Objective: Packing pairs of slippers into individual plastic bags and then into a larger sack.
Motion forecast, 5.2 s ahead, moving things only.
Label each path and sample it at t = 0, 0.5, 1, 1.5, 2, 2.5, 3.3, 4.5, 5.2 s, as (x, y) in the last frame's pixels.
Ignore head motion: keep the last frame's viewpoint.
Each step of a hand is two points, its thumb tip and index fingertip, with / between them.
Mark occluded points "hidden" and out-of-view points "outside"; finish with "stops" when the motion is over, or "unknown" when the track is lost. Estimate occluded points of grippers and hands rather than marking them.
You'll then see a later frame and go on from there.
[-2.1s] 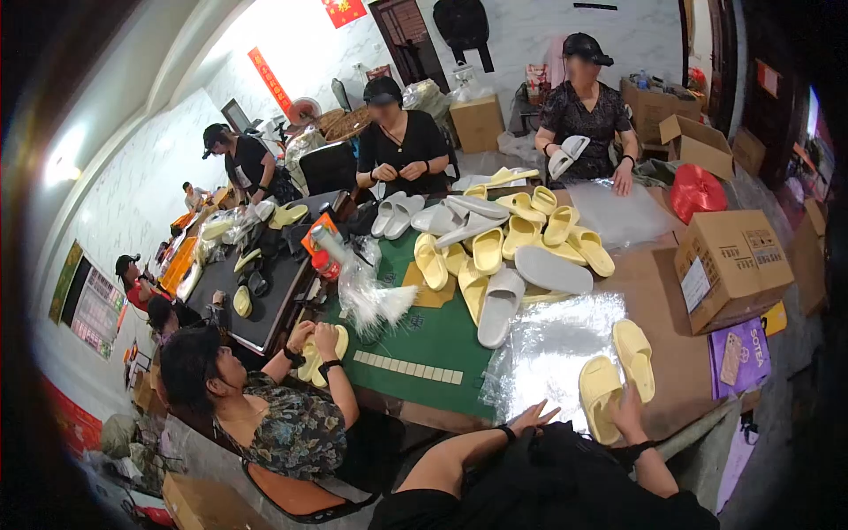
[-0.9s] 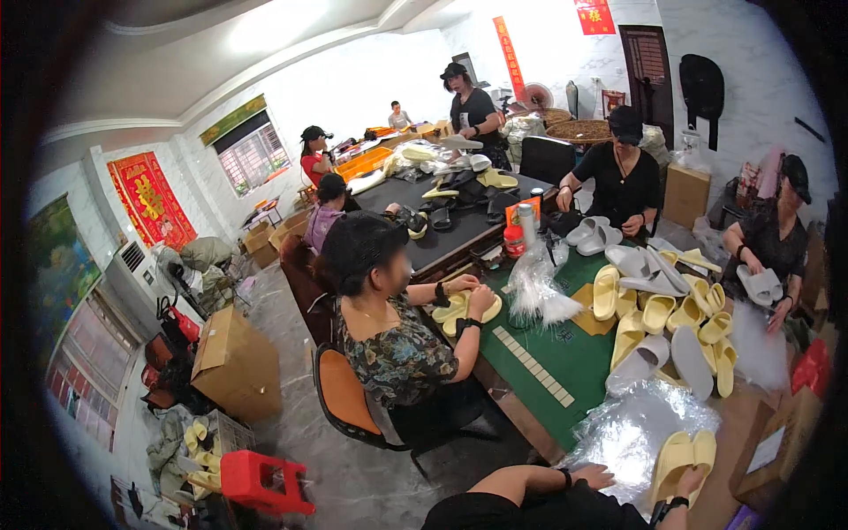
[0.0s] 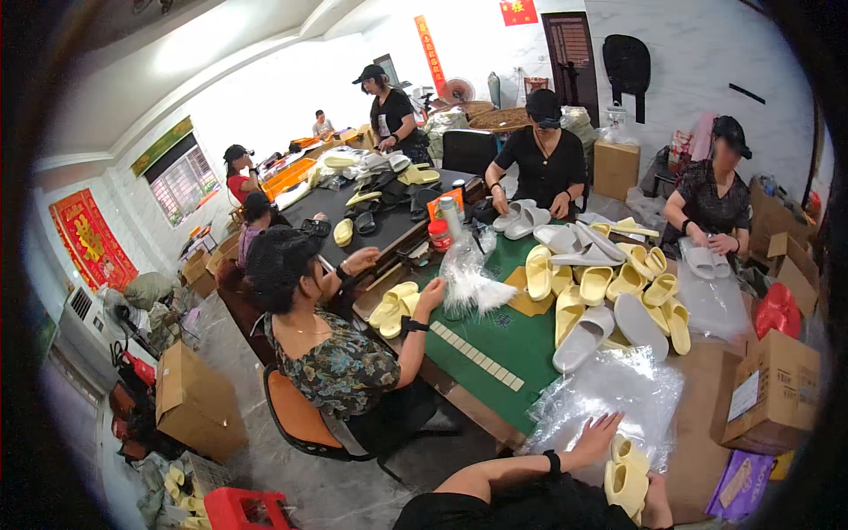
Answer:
pair of yellow slippers: (627, 480) (638, 455) (635, 447) (648, 415) (632, 411) (635, 404) (649, 426) (709, 386) (709, 386)
clear plastic bag: hidden (603, 401) (610, 405) (623, 417) (634, 409) (631, 415) (646, 437) (706, 397) (706, 397)
left hand: (608, 437)/(619, 411) (615, 434)/(626, 409) (611, 435)/(623, 408) (621, 466)/(647, 453) (593, 446)/(616, 419) (602, 446)/(615, 414) (609, 486)/(638, 473) (568, 417)/(553, 392) (555, 419)/(553, 414)
right hand: (634, 464)/(629, 461) (648, 455)/(648, 448) (645, 446)/(647, 438) (654, 433)/(650, 433) (652, 419)/(653, 419) (626, 427)/(627, 423) (643, 458)/(637, 453) (634, 434)/(659, 437) (626, 440)/(648, 426)

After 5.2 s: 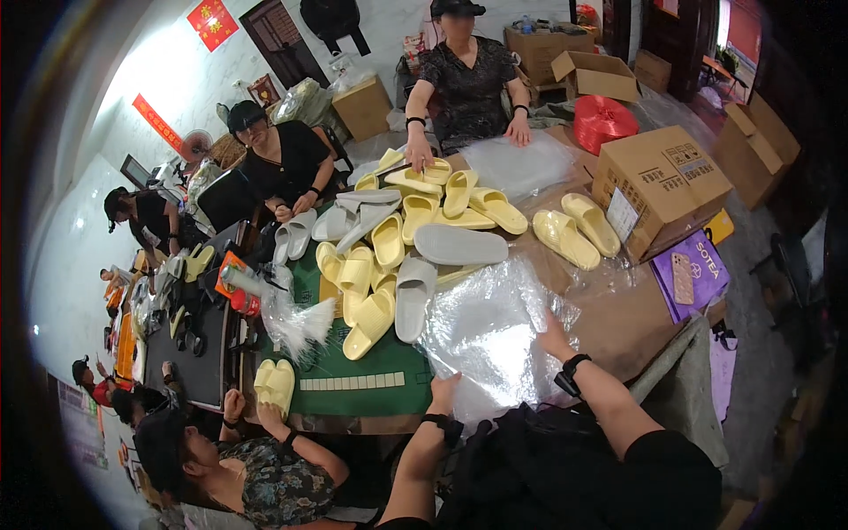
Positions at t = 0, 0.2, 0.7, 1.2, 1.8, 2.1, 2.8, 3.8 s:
pair of gray slippers: (437, 270) (437, 270) (437, 270) (434, 270) (469, 265) (500, 306) (492, 328) (508, 318)
left hand: (459, 372)/(454, 369) (455, 373)/(433, 368) (478, 371)/(467, 349) (415, 321)/(407, 322) (454, 323)/(451, 311) (475, 345)/(476, 335) (469, 365)/(469, 363) (507, 404)/(510, 385)
right hand: (537, 333)/(547, 306) (539, 336)/(556, 304) (510, 396)/(500, 365) (502, 380)/(501, 367) (504, 378)/(500, 364) (512, 378)/(504, 357) (522, 344)/(532, 325) (514, 328)/(516, 316)

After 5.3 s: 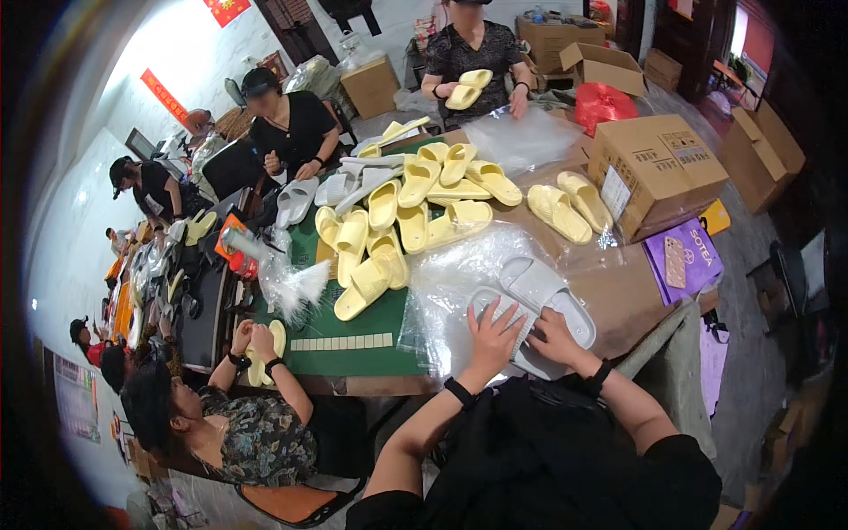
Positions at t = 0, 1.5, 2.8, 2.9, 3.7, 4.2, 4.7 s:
pair of gray slippers: (533, 309) (535, 324) (521, 273) (521, 274) (518, 294) (505, 289) (494, 292)
left hand: (516, 331)/(525, 318) (497, 314)/(482, 306) (504, 322)/(500, 306) (506, 322)/(503, 307) (495, 321)/(470, 307) (497, 336)/(480, 310) (480, 340)/(472, 309)
right hand: (530, 338)/(538, 330) (537, 325)/(547, 322) (533, 276)/(537, 270) (535, 276)/(538, 269) (529, 293)/(527, 291) (518, 293)/(518, 290) (516, 295)/(517, 287)

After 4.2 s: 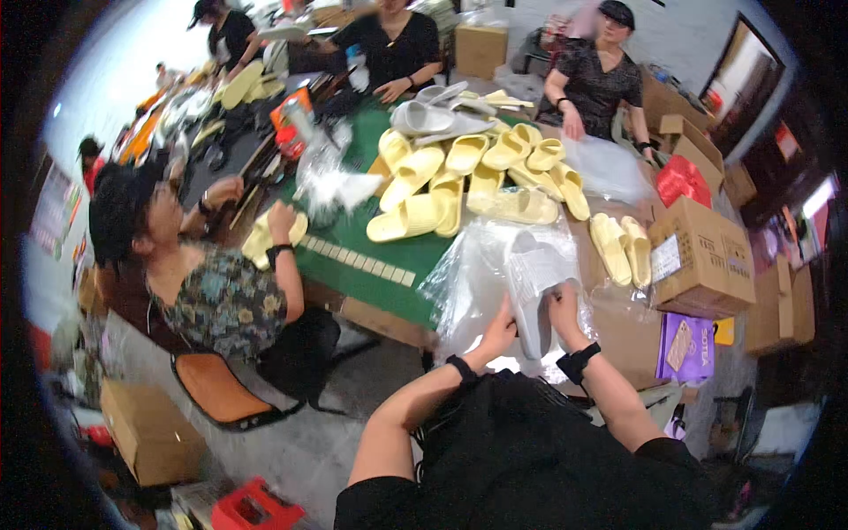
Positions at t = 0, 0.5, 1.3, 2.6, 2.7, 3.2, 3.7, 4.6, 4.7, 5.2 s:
pair of gray slippers: (541, 286) (527, 285) (529, 273) (546, 289) (548, 290) (546, 298) (642, 240) (624, 243) stops
pair of yellow slippers: (273, 236) (273, 236) (273, 236) (273, 236) (273, 236) (273, 236) (273, 236) (273, 236) (438, 258) (401, 239)
clear plastic bag: (526, 281) (524, 284) (530, 284) (542, 300) (544, 301) (548, 303) (637, 250) (619, 257) stops
left hand: (513, 325)/(509, 293) (500, 320)/(509, 289) (525, 319)/(532, 300) (544, 363)/(559, 345) (531, 357)/(545, 344) (486, 359)/(497, 346) (489, 358)/(499, 344) (437, 291)/(418, 248) (433, 293)/(422, 249) (441, 273)/(416, 228)
right hand: (551, 295)/(552, 293) (548, 296)/(553, 290) (540, 332)/(533, 349) (561, 309)/(550, 308) (563, 308)/(553, 305) (579, 313)/(574, 302) (648, 261)/(639, 257) (527, 338)/(523, 339) (528, 341)/(524, 342) (535, 369)/(532, 366)

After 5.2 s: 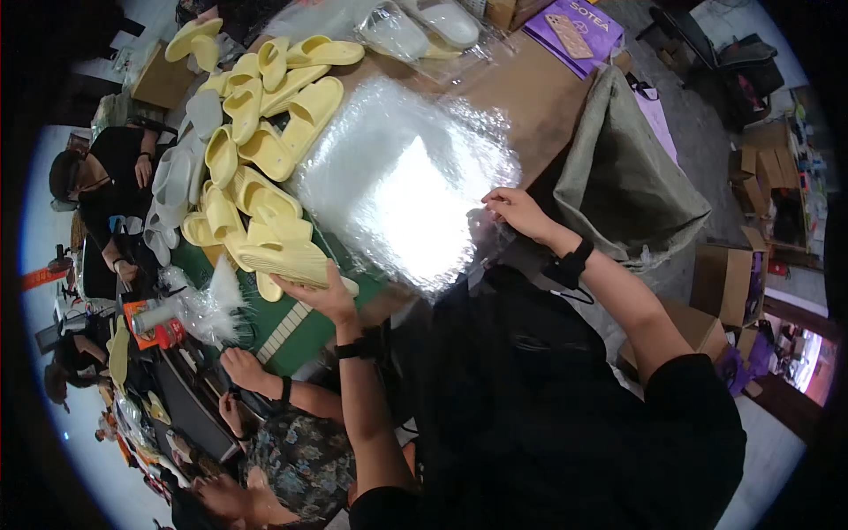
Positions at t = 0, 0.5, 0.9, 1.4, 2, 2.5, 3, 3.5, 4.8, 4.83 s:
pair of yellow slippers: (292, 258) (397, 296) (556, 313) (484, 306) (443, 351) (433, 306) (448, 163) (438, 177) (485, 146) (489, 145)
left hand: (330, 260)/(272, 270) (376, 322)/(311, 308) (465, 354)/(440, 255) (454, 319)/(457, 273) (429, 337)/(408, 307) (405, 320)/(384, 301) (424, 204)/(404, 197) (443, 252)/(426, 239) (446, 254)/(443, 227) (443, 253)/(441, 226)
right hand: (489, 204)/(484, 203) (502, 207)/(493, 197) (505, 243)/(475, 208) (496, 237)/(474, 232) (474, 263)/(465, 255) (458, 231)/(455, 211) (474, 132)/(473, 127) (456, 154)/(454, 142) (470, 164)/(464, 153) (465, 164)/(458, 153)

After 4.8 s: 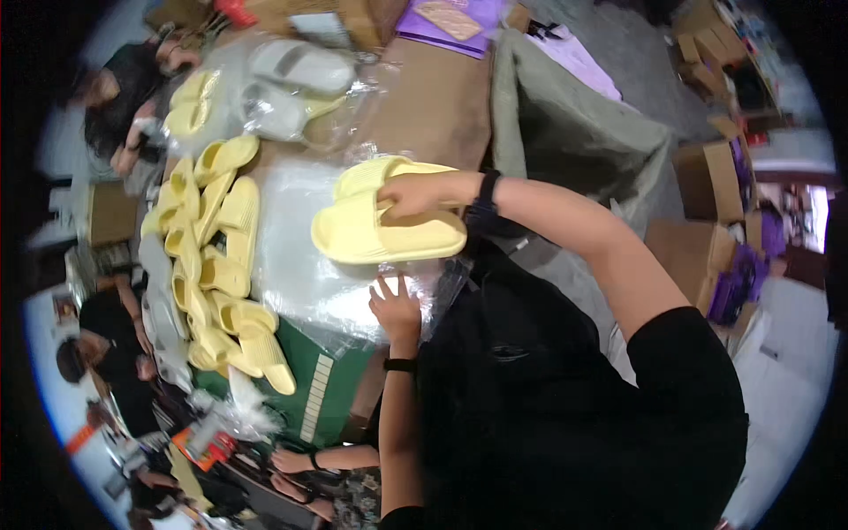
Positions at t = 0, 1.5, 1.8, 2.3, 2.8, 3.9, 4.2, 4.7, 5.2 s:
pair of yellow slippers: (388, 212) (387, 258) (391, 247) (423, 216) (432, 197) (423, 228) (403, 252) (418, 250) (396, 246)
left hand: (413, 296)/(400, 273) (392, 295)/(389, 291) (387, 285)/(384, 286) (395, 283)/(392, 285) (394, 287)/(390, 284) (405, 288)/(395, 277) (405, 292)/(395, 278) (412, 310)/(390, 293) (413, 307)/(396, 287)
right hand: (387, 222)/(378, 209) (388, 253)/(378, 247) (384, 234)/(382, 239) (413, 201)/(415, 208) (419, 185)/(418, 194) (421, 215)/(412, 222) (404, 235)/(396, 241) (424, 233)/(413, 237) (404, 261)/(403, 244)

